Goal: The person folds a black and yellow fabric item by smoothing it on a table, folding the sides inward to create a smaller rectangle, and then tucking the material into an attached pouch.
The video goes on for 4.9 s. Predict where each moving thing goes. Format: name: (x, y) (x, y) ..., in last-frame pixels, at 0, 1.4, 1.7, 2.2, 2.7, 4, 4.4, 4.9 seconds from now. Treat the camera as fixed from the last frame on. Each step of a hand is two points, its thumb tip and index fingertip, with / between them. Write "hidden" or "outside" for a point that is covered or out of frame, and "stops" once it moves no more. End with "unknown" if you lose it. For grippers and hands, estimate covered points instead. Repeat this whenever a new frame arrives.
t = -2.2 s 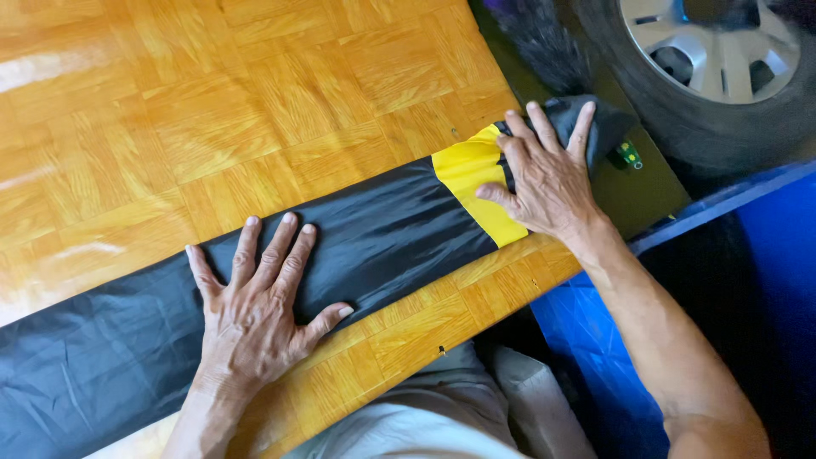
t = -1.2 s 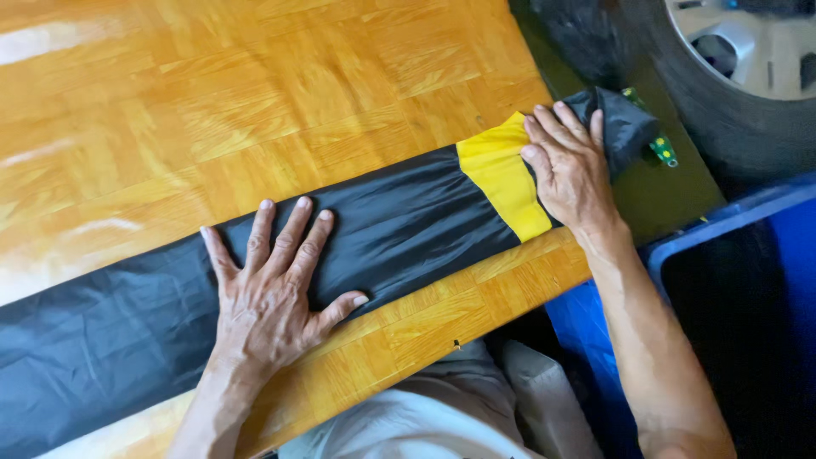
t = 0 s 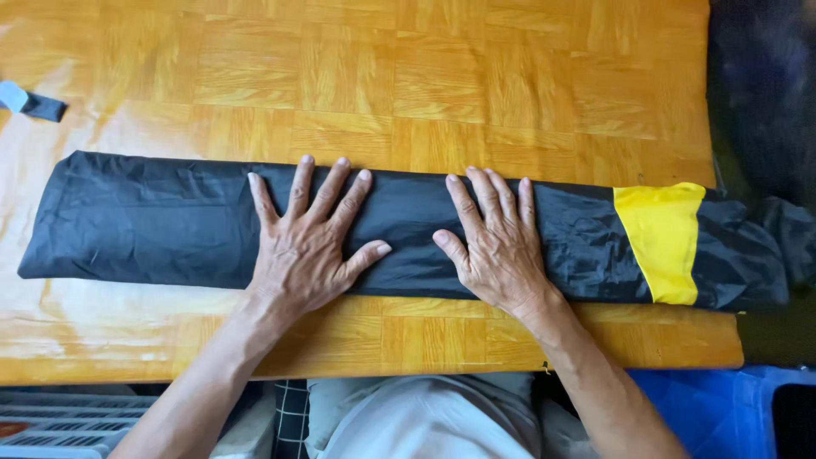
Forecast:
long black and yellow folded fabric: (405, 233) (364, 228) (365, 232) (370, 228) (346, 218) (378, 237) (381, 236) (357, 230)
left hand: (388, 247)/(369, 175) (239, 209)/(195, 159) (206, 220)/(136, 161) (159, 206)/(113, 158) (129, 196)/(109, 161) (194, 223)/(149, 155) (290, 239)/(268, 164) (297, 244)/(265, 161)
right hand: (436, 236)/(450, 179) (242, 296)/(227, 178) (242, 296)/(215, 184) (231, 264)/(220, 187) (148, 289)/(119, 189) (264, 290)/(260, 180) (264, 290)/(263, 173) (392, 283)/(414, 179)

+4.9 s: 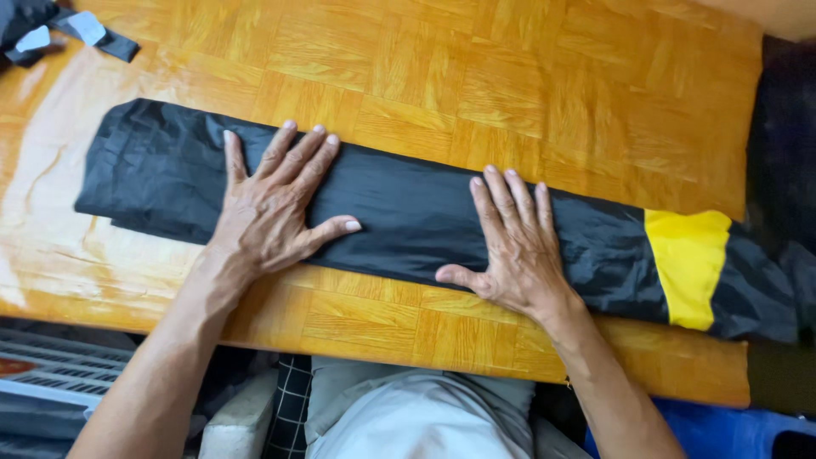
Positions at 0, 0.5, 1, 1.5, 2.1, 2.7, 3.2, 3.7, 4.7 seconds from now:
long black and yellow folded fabric: (414, 219) (386, 200) (441, 207) (463, 211) (476, 208) (466, 199) (454, 199) (448, 197) (430, 201)
left hand: (356, 224)/(337, 137) (406, 235)/(404, 156) (514, 233)/(509, 164) (627, 257)/(643, 189) (664, 262)/(687, 216) (654, 243)/(654, 226) (641, 240)/(659, 221) (639, 241)/(693, 216) (636, 246)/(680, 223)
right hand: (438, 276)/(476, 179) (440, 251)/(478, 157) (547, 242)/(604, 175) (614, 234)/(650, 195) (639, 237)/(688, 198) (675, 208)/(689, 210) (686, 206)/(713, 196) (679, 211)/(687, 213) (714, 228)/(734, 252)

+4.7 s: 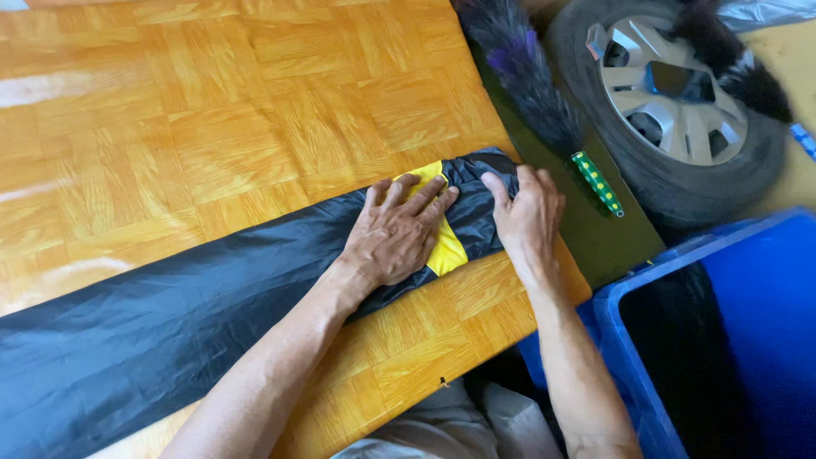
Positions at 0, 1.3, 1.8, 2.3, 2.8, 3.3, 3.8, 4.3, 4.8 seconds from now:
long black and yellow folded fabric: (223, 303) (217, 304) (222, 301) (220, 303) (203, 316) (178, 326) (161, 341) (136, 348) (118, 363)
left hand: (431, 231)/(453, 191) (432, 231)/(453, 192) (432, 233)/(452, 194) (432, 231)/(452, 194) (430, 232)/(451, 195) (446, 253)/(447, 192) (422, 219)/(414, 210) (308, 138)/(338, 151) (334, 200)/(330, 190)
right hand: (484, 176)/(513, 184) (494, 183)/(502, 189) (487, 189)/(497, 188) (490, 188)/(497, 188) (472, 168)/(502, 171) (464, 185)/(477, 169) (426, 206)/(444, 175) (372, 231)/(379, 195) (287, 317)/(307, 216)

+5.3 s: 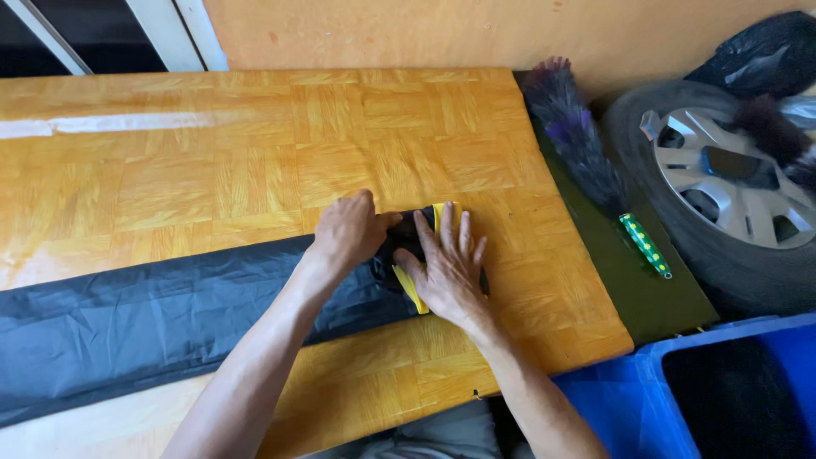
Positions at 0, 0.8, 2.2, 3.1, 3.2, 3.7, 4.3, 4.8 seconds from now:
left hand: (399, 219)/(366, 216) (382, 255)/(377, 232) (379, 240)/(375, 246) (395, 228)/(367, 228) (393, 229)/(379, 239) (374, 246)/(364, 227) (379, 234)/(362, 232) (378, 242)/(374, 214)
right hand: (397, 252)/(418, 214) (408, 246)/(420, 209) (403, 246)/(433, 217) (395, 245)/(404, 205) (395, 247)/(404, 205) (386, 253)/(401, 206) (376, 262)/(392, 213) (379, 263)/(416, 206)

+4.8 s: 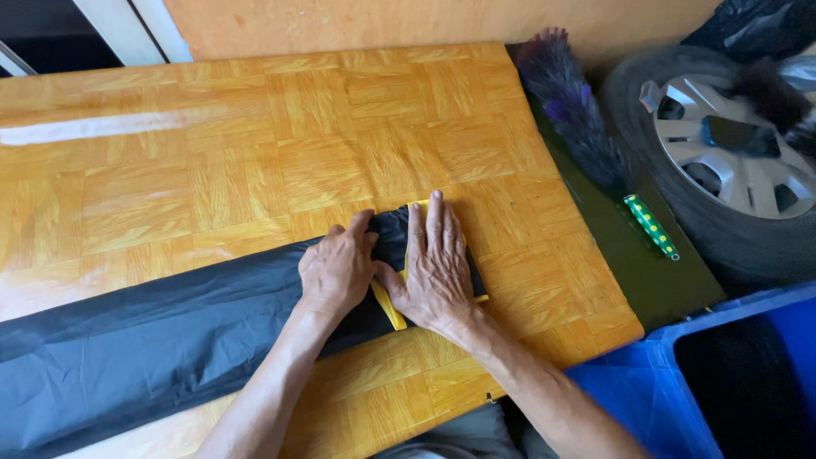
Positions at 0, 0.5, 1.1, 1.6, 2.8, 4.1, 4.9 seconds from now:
long black and yellow folded fabric: (214, 328) (194, 334) (192, 336) (190, 337) (173, 347) (152, 353) (217, 341)
left hand: (375, 246)/(368, 214) (368, 236)/(361, 225) (376, 222)/(369, 224) (386, 239)/(374, 224) (376, 278)/(379, 241) (311, 360)/(322, 320) (200, 364)/(88, 341)
right hand: (377, 270)/(413, 206) (360, 286)/(409, 206) (360, 290)/(398, 212) (367, 278)/(393, 215) (373, 288)/(379, 225) (343, 257)/(370, 210) (338, 293)/(367, 222)

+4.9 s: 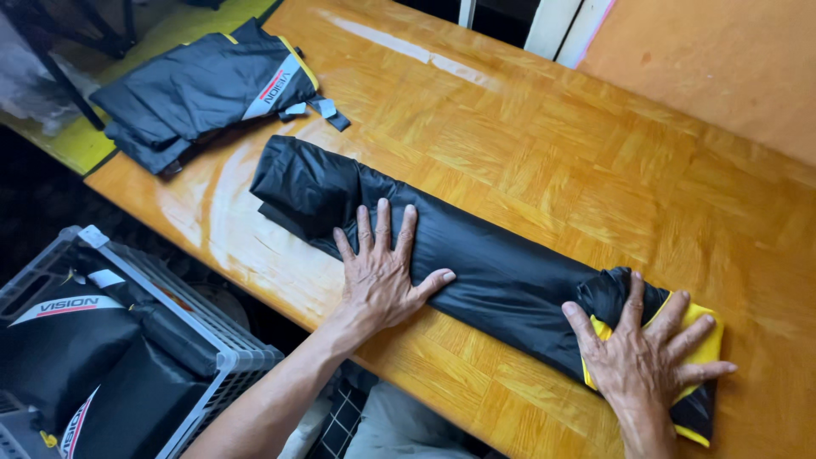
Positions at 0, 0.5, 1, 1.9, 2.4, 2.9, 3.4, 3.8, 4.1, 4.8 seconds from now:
long black and yellow folded fabric: (465, 268) (449, 262) (455, 257) (443, 263) (465, 266) (458, 260) stops
black VISION pouch with yellow trim: (210, 87) (210, 87) (201, 81) (695, 183) (700, 225) (678, 222) (675, 220) (691, 217) stops
left hand: (451, 274)/(412, 207) (361, 123)/(331, 117) (253, 75)/(257, 96) (640, 196)/(624, 158) (633, 233)/(651, 185) (626, 235)/(635, 190) (625, 236)/(636, 192) (647, 229)/(634, 210) (623, 306)/(594, 292) (638, 310)/(625, 278)
right hand: (569, 310)/(637, 277) (568, 311)/(639, 275) (569, 304)/(642, 272) (566, 312)/(636, 280) (578, 307)/(652, 275) (578, 307)/(649, 277) (577, 305)/(649, 275) (578, 306)/(649, 279) (570, 319)/(675, 288) (575, 335)/(674, 291)

